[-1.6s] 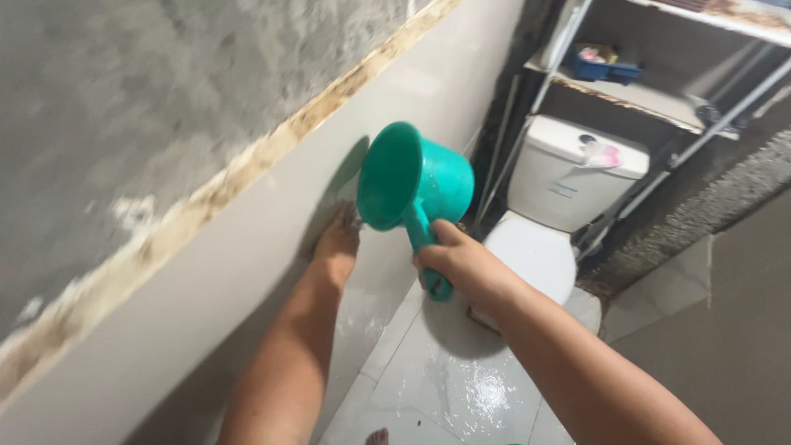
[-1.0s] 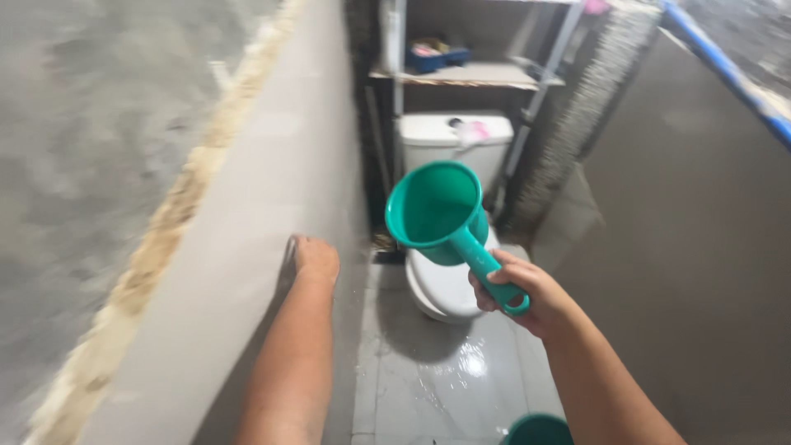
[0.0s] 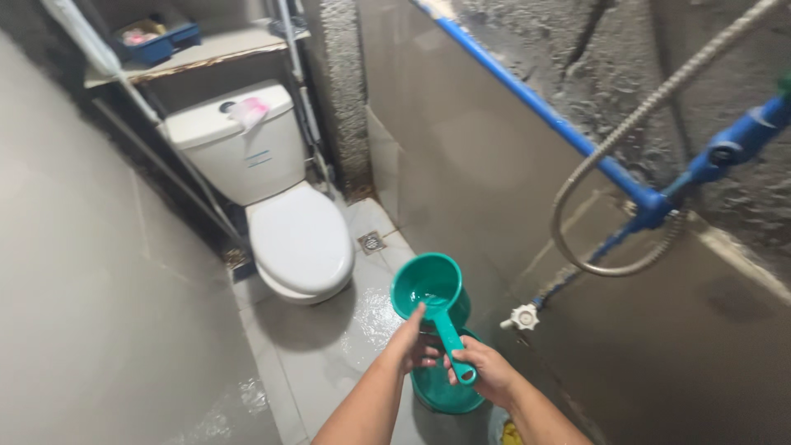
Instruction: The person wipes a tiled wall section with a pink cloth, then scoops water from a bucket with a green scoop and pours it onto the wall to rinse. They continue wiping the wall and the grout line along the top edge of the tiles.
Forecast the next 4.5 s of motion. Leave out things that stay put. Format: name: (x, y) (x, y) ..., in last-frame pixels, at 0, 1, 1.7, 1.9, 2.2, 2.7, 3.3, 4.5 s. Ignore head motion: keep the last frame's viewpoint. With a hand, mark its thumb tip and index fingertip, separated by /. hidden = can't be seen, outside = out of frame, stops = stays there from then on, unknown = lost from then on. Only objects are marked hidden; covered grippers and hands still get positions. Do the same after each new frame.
green plastic water scoop: (430, 294) (424, 288) (443, 350) (432, 338) (417, 320) hidden hidden hidden
pink and white cloth: (250, 112) (250, 112) (250, 112) (250, 112) (250, 112) (250, 112) (235, 107) (308, 139)
left hand: (420, 306)/(434, 328) (391, 260)/(392, 257) (382, 293)/(386, 299) (373, 290)/(377, 294) (348, 265)/(353, 268) (279, 203)/(286, 206) (238, 128)/(235, 121) (279, 150)/(282, 149)
right hand: (455, 350)/(451, 348) (443, 320)/(447, 312) (452, 380)/(452, 377) unknown

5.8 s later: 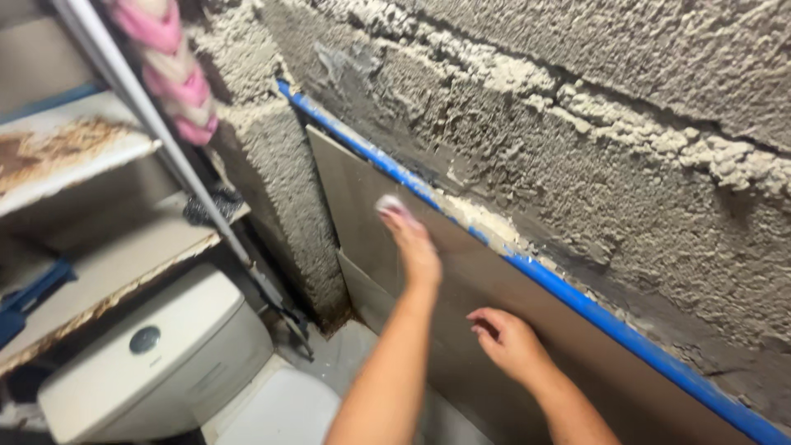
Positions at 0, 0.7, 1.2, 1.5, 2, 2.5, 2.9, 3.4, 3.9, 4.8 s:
pink and white cloth: (392, 208) (378, 193) (393, 203) (367, 191) (329, 161) (321, 162) (402, 223) (461, 246) (480, 256) (453, 233)
left hand: (411, 221)/(384, 209) (391, 209)/(371, 190) (397, 217)/(381, 194) (376, 202)/(359, 183) (344, 172)/(325, 156) (326, 168)/(314, 158) (404, 238)/(384, 221) (473, 275)/(462, 237) (505, 295)/(491, 253) (474, 255)/(446, 227)
right hand: (480, 331)/(472, 318) (465, 306)/(466, 294) (455, 301)/(458, 290) (452, 302)/(454, 292) (452, 304)/(453, 294) (454, 306)/(454, 296) (456, 303)/(457, 293) (474, 329)/(465, 314) (560, 377)/(560, 370) (585, 396)/(584, 382)

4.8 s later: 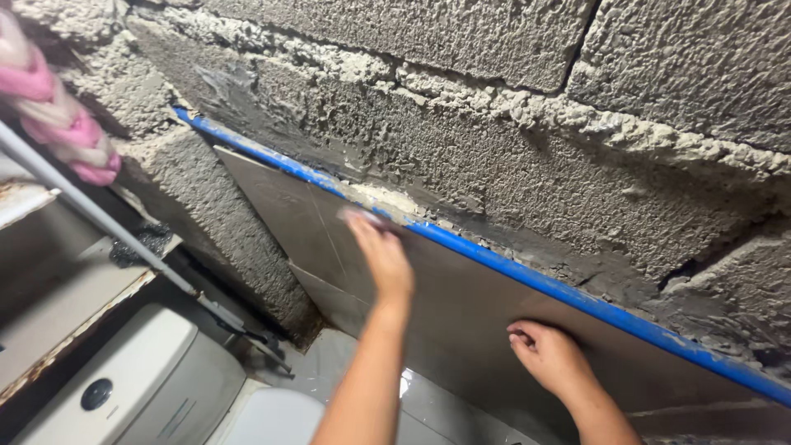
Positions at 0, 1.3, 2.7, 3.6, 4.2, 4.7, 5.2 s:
pink and white cloth: (367, 220) (359, 216) (475, 278) (503, 292) (457, 271) (529, 313) (587, 334)
left hand: (390, 237)/(359, 216) (388, 233)/(353, 208) (517, 317)/(483, 277) (538, 326)/(509, 280) (494, 306)/(466, 271) (548, 347)/(540, 305) (605, 375)/(599, 331)
right hand: (513, 341)/(512, 330) (508, 338)/(509, 325) (600, 395)/(602, 376) (614, 429)/(622, 373) (613, 435)/(619, 377) (625, 428)/(642, 384) (653, 444)/(672, 395)

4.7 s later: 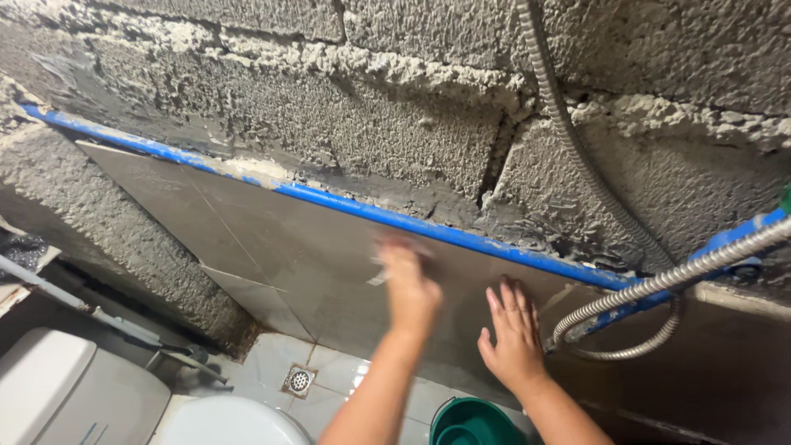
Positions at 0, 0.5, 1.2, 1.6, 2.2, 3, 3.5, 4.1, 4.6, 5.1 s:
pink and white cloth: (399, 251) (450, 260) (417, 251) (469, 270) (478, 274) (510, 285) (500, 278) (464, 275) (416, 273) (430, 272)
left hand: (421, 279)/(405, 241) (469, 293)/(456, 255) (447, 285)/(430, 248) (486, 308)/(484, 269) (489, 300)/(500, 274) (528, 316)/(537, 285) (519, 306)/(521, 272) (479, 305)/(485, 272) (441, 305)/(427, 269) (458, 309)/(447, 267)
right hand: (484, 331)/(489, 290) (507, 338)/(513, 293) (504, 342)/(511, 297) (515, 342)/(523, 299) (524, 353)/(536, 309) (522, 363)/(537, 328) (521, 362)/(540, 325) (517, 349)/(526, 305) (498, 349)/(504, 303) (488, 347)/(496, 303)

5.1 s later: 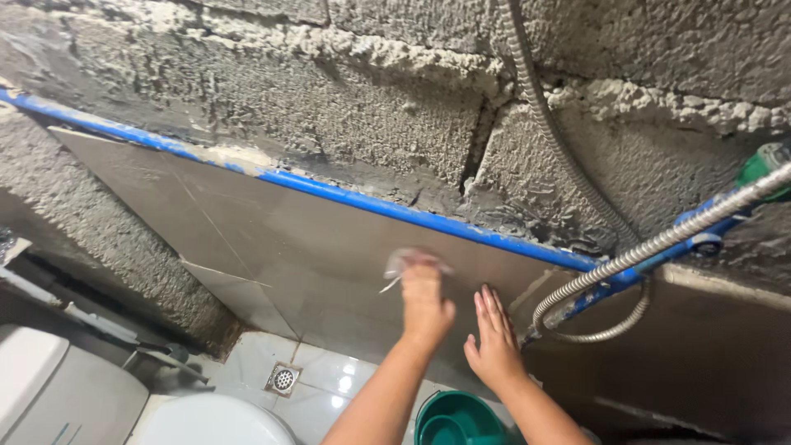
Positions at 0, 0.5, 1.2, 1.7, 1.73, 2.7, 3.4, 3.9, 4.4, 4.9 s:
pink and white cloth: (415, 265) (465, 295) (495, 275) (495, 272) (494, 271) (332, 245) (232, 228) (208, 221) (205, 228) (189, 227)
left hand: (443, 300)/(432, 259) (476, 325)/(494, 300) (498, 312)/(515, 285) (503, 312)/(517, 281) (503, 313)/(517, 281) (365, 270)/(332, 246) (267, 241)/(229, 224) (246, 229)/(206, 219) (230, 237)/(193, 224) (204, 231)/(174, 218)
right hand: (472, 337)/(479, 293) (495, 349)/(510, 306) (489, 353)/(508, 310) (485, 347)/(501, 307) (485, 347)/(502, 307) (430, 295)/(425, 277) (371, 259)/(368, 245) (365, 257)/(366, 254) (368, 259)/(371, 257) (309, 250)/(314, 241)

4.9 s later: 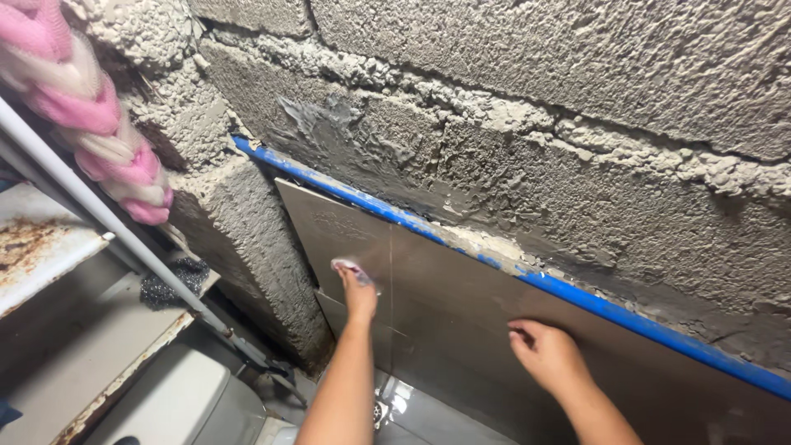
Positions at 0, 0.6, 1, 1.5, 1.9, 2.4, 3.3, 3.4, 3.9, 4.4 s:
pink and white cloth: (351, 271) (331, 262) (314, 247) (304, 231) (360, 252) (313, 218) (303, 203) (321, 214) (383, 253) (440, 264)
left hand: (365, 277)/(338, 259) (348, 272)/(318, 250) (335, 259)/(305, 236) (330, 248)/(295, 222) (389, 284)/(356, 252) (343, 238)/(304, 210) (335, 218)/(295, 191) (355, 236)/(315, 207) (418, 284)/(384, 249) (471, 305)/(441, 256)
right hand: (512, 338)/(512, 324) (478, 323)/(478, 310) (478, 325)/(478, 312) (478, 324)/(476, 311) (478, 325)/(476, 312) (477, 325)/(476, 311) (475, 324)/(475, 312) (474, 325)/(473, 313) (481, 332)/(480, 315) (549, 367)/(547, 345)

